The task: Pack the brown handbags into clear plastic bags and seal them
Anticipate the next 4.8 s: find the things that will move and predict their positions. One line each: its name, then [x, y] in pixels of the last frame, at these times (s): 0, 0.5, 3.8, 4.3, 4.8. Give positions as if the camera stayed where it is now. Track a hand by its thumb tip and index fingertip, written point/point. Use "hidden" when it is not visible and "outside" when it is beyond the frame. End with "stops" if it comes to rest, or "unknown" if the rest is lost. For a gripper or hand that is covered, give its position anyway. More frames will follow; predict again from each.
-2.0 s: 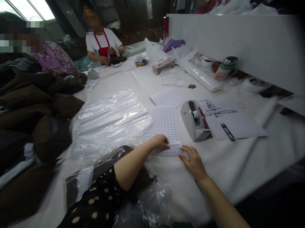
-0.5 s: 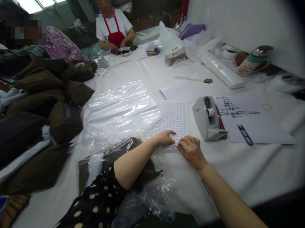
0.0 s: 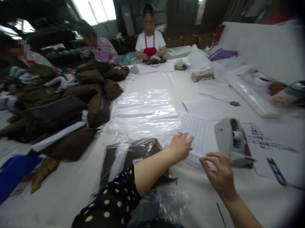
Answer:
brown handbag: [134, 161] [134, 161] [130, 162] [120, 164] [104, 148]
clear plastic bag: [142, 187] [142, 187] [123, 144] [120, 146] [102, 130]
small white sticker: [200, 159] [103, 155] hidden hidden hidden
left hand: [193, 150]/[194, 140] [122, 195]/[118, 176] unknown
right hand: [202, 159]/[203, 158] [103, 155]/[109, 157] [232, 143]/[226, 142] [225, 197]/[210, 136] [183, 81]/[177, 92]

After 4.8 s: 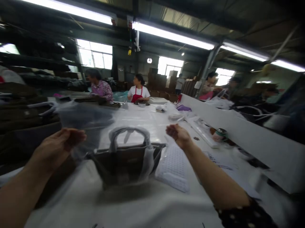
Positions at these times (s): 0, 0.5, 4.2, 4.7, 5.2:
brown handbag: [126, 163] [133, 189] [132, 176] [136, 176] [140, 175]
clear plastic bag: [122, 151] [133, 212] [132, 188] [134, 191] [137, 195]
left hand: [61, 129]/[70, 134] outside [129, 196]/[129, 185] unknown
right hand: [175, 124]/[173, 129] [175, 211]/[172, 211] [175, 207]/[160, 204] unknown

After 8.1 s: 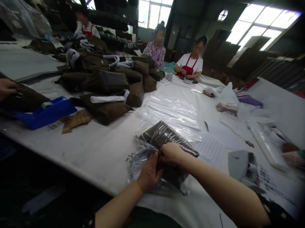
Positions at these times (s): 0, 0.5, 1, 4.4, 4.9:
brown handbag: [167, 147] [168, 149] [175, 135] hidden hidden
clear plastic bag: [161, 155] [161, 156] [174, 134] hidden hidden
brown handbag: [105, 82] [105, 82] [105, 82] [105, 82] [123, 86]
left hand: [160, 170]/[156, 154] [135, 163]/[131, 153] [144, 137]/[152, 138] unknown
right hand: [159, 159]/[163, 158] [181, 183]/[172, 174] [196, 150]/[197, 142] unknown

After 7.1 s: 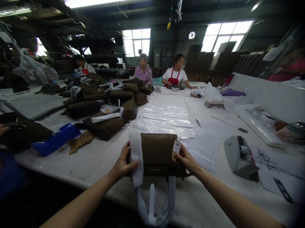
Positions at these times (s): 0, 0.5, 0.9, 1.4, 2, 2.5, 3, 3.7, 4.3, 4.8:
brown handbag: [156, 155] [161, 175] [163, 175] [163, 175] [161, 165] stops
clear plastic bag: [165, 122] [165, 122] [165, 122] [165, 122] [165, 122] [165, 122] [163, 128] [159, 129] [162, 126] [160, 128]
left hand: [139, 163]/[136, 148] [142, 170]/[137, 153] [162, 165]/[162, 150] [161, 163]/[163, 151] [142, 130]/[144, 127] [162, 129]/[160, 128] [146, 132]/[145, 131] [152, 130]/[150, 132] [150, 128]/[147, 126] [144, 131]/[141, 131]
right hand: [175, 155]/[176, 143] [182, 168]/[187, 154] [163, 168]/[165, 150] [163, 165]/[163, 152] [201, 152]/[207, 143] [212, 161]/[210, 153] [169, 142]/[167, 138] [173, 140]/[172, 135] [178, 127]/[178, 129] [180, 138]/[179, 139]

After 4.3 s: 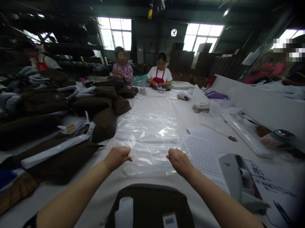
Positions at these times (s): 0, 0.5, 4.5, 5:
brown handbag: [150, 208] [150, 208] outside [154, 196]
clear plastic bag: [149, 142] [148, 146] outside [156, 179]
left hand: [132, 160]/[126, 159] [123, 166]/[117, 169] unknown
right hand: [170, 155]/[171, 159] [173, 170]/[173, 173] unknown

